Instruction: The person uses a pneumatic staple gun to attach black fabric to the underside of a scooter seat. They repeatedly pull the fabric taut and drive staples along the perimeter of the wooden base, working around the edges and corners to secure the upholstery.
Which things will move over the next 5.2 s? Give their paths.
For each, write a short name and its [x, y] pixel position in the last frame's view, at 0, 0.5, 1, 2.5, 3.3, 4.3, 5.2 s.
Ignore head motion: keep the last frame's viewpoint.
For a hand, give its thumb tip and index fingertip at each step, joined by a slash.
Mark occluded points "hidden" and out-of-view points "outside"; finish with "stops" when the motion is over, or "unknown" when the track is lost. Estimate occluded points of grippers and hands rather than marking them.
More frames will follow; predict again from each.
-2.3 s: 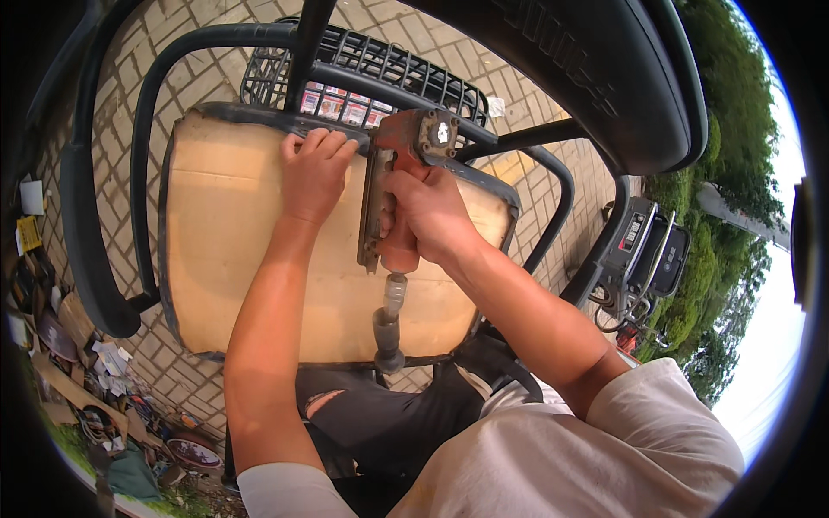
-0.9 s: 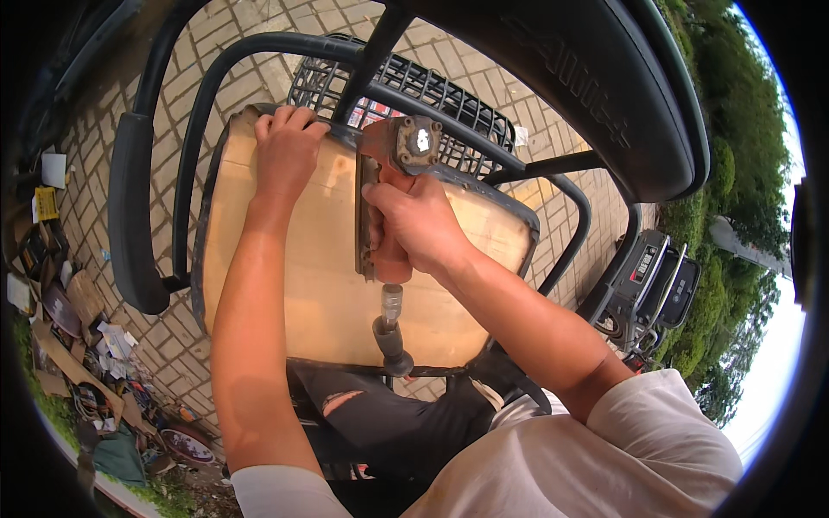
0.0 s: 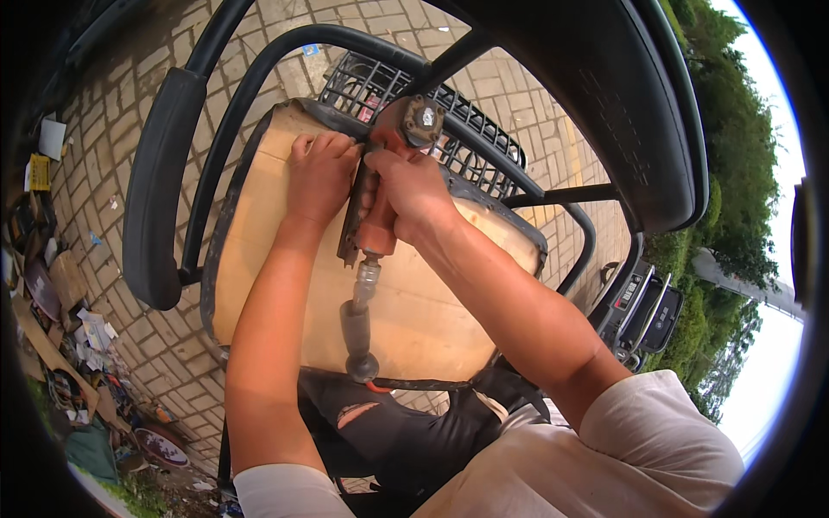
orange pneumatic staple gun: [389, 175] [389, 176] [397, 184] [397, 227] [567, 330] [390, 191] [393, 205]
wooden seat base with black fabric cover: [363, 256] [365, 257] [362, 254] [359, 265] [393, 275] [365, 259] [365, 265]
orange air hose: [378, 387] [376, 389] [384, 393] hidden [524, 422] [538, 370] [528, 345]
left hand: [350, 160]/[357, 149] [345, 158]/[354, 147] [317, 123]/[327, 113] [310, 163]/[316, 133] [441, 349]/[432, 334] [257, 197]/[233, 184] [256, 169]/[259, 167]
right hand: [367, 158]/[367, 156] [366, 159]/[368, 169] [373, 168]/[376, 177] [374, 217]/[375, 228] [560, 335]/[557, 327] [384, 211]/[406, 204] [394, 227]/[398, 222]

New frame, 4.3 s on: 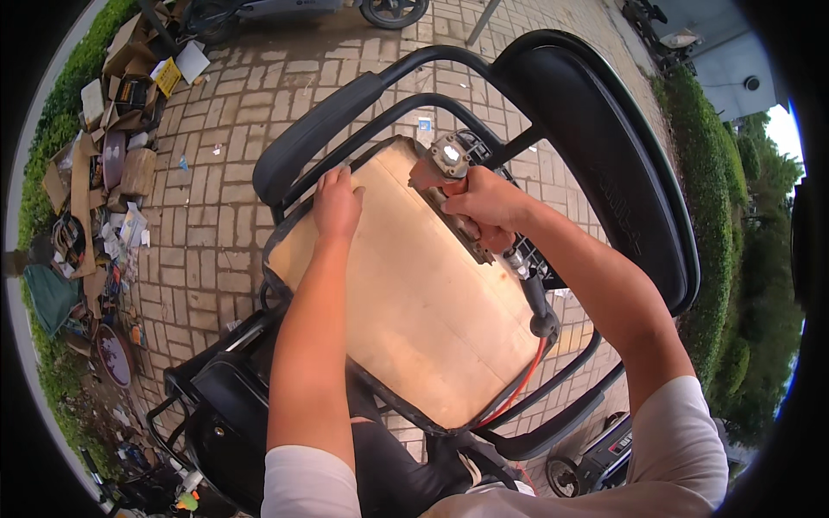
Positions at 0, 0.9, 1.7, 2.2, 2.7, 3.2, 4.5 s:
orange pneumatic staple gun: [459, 197] [453, 227] [447, 227] [450, 225] [449, 225] [455, 223] [414, 177]
orange air hose: [521, 386] [518, 366] [525, 360] [525, 366] [524, 364] [514, 367] [490, 358]
left hand: [361, 189]/[350, 171] [369, 171]/[371, 172] [396, 166]/[398, 159] [377, 179]/[368, 165] [367, 179]/[369, 178] [386, 198]/[375, 176] [393, 200]/[381, 179]
right hand: [450, 208]/[465, 209] [448, 242]/[451, 240] [444, 238]/[446, 236] [445, 239]/[445, 239] [443, 237]/[446, 238] [448, 234]/[451, 235] [401, 183]/[408, 188]

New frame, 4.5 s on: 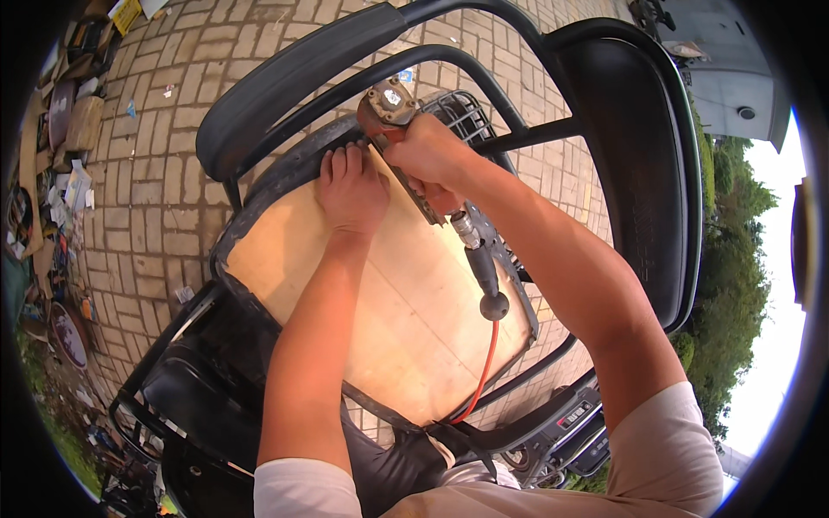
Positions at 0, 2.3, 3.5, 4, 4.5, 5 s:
orange pneumatic staple gun: [409, 149] [377, 176] [376, 221] [378, 219] [334, 207] [336, 200]
wooden seat base with black fabric cover: [382, 269] [375, 280] [372, 287] stops
orange air hose: [486, 376] [464, 392] [457, 412] [458, 411] [442, 411] [438, 414]
left hand: [373, 170]/[360, 142] [343, 193]/[324, 163] [274, 197]/[275, 186] [287, 208]/[286, 208] [306, 222]/[282, 196] [307, 222]/[283, 196]
right hand: [391, 155]/[399, 162] [357, 180]/[365, 187] [366, 232]/[370, 235] [363, 229]/[369, 229] [318, 214]/[326, 218] [311, 210]/[322, 212]

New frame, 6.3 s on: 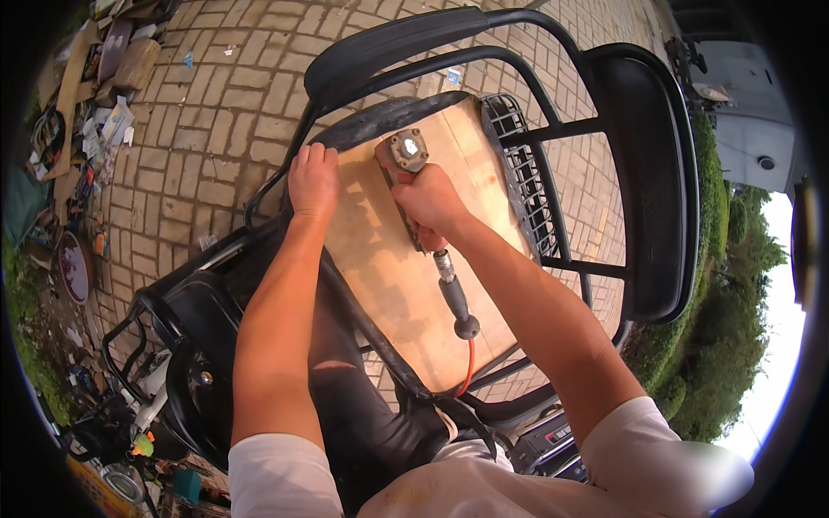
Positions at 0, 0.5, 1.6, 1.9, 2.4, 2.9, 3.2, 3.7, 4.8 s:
orange pneumatic staple gun: [412, 185] [379, 164] [355, 173] [351, 174] [357, 179] [352, 182] [348, 186] [337, 187] [584, 439]
orange air hose: [470, 369] [452, 364] [445, 370] [444, 371] [454, 375] [441, 377] [442, 377] [439, 380] [543, 453]
left hand: [329, 163]/[329, 160] [344, 178]/[336, 151] [340, 186]/[341, 184] [335, 182]/[339, 175] [338, 188]/[338, 174] [304, 178]/[303, 162] [312, 184]/[311, 172] [316, 193]/[315, 178] [475, 357]/[465, 345]
right hand: [399, 191]/[403, 197] [354, 162]/[364, 174] [332, 176]/[342, 180] [333, 179]/[339, 181] [337, 187]/[344, 187] [338, 189]/[341, 193] [324, 192]/[338, 197] [321, 194]/[331, 198] [587, 443]/[582, 424]

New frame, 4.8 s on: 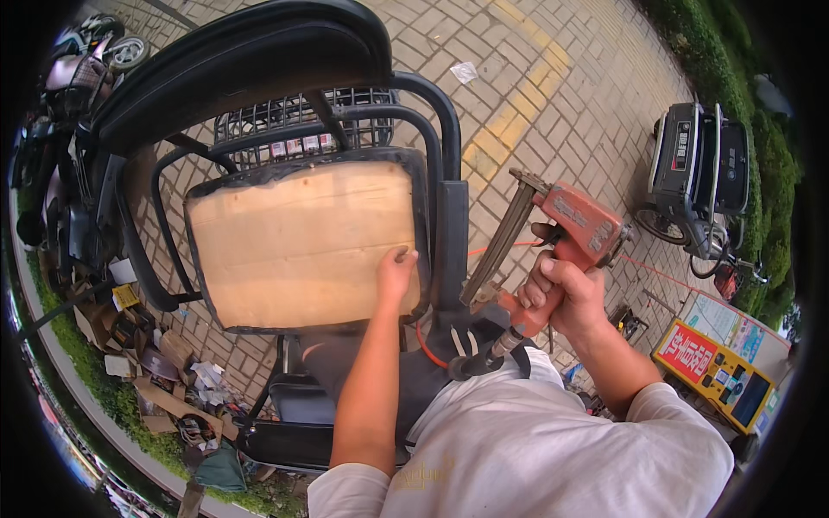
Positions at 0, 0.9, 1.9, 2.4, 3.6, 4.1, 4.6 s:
orange pneumatic staple gun: [551, 253] [511, 265] [392, 250] [393, 283] [428, 389] [394, 299] [333, 154]
orange air hose: [427, 350] [420, 324] [531, 220] [527, 242] [463, 419] [439, 432] [280, 350]
left hand: [415, 251]/[407, 247] [413, 202]/[404, 211] [354, 306]/[347, 289] [422, 355]/[419, 345] [438, 439]/[423, 439] [353, 447]/[320, 453] [408, 227]/[392, 233]
right hand: [548, 262]/[535, 228] [497, 287]/[492, 259] [368, 245]/[374, 239] [385, 316]/[389, 307] [460, 381]/[416, 393] [407, 325]/[394, 306] [325, 176]/[332, 170]

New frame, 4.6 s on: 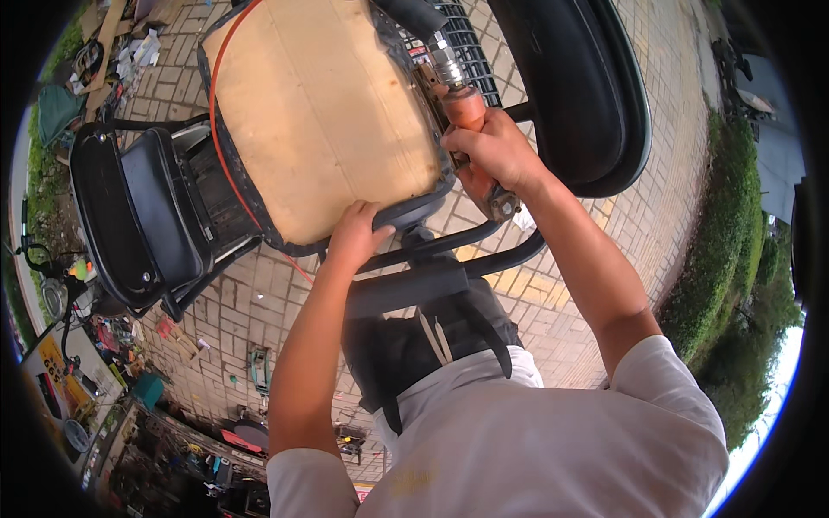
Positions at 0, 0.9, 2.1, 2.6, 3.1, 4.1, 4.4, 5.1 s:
orange pneumatic staple gun: [471, 142] [468, 178] [439, 179] [439, 178] [438, 175] [432, 192] [426, 193] [415, 185]
wooden seat base with black fabric cover: [326, 119] [333, 139] [339, 157] [338, 163] [338, 164] [339, 158] [336, 163] [332, 165]
orange air hose: [215, 136] [259, 109] [253, 149] [247, 151] [243, 166] [241, 150] stops
left hand: [387, 225]/[374, 208] [428, 192]/[419, 193] [420, 188]/[416, 186] [422, 189]/[419, 187] [421, 189]/[419, 189] [397, 213]/[389, 205] [400, 208]/[393, 205] [398, 202]/[392, 203]
right hand: [448, 139]/[450, 142] [453, 182]/[458, 183] [420, 174]/[428, 179] [419, 170]/[426, 176] [418, 163]/[422, 165] [417, 184]/[424, 189] [409, 187]/[414, 187] [397, 172]/[404, 179]

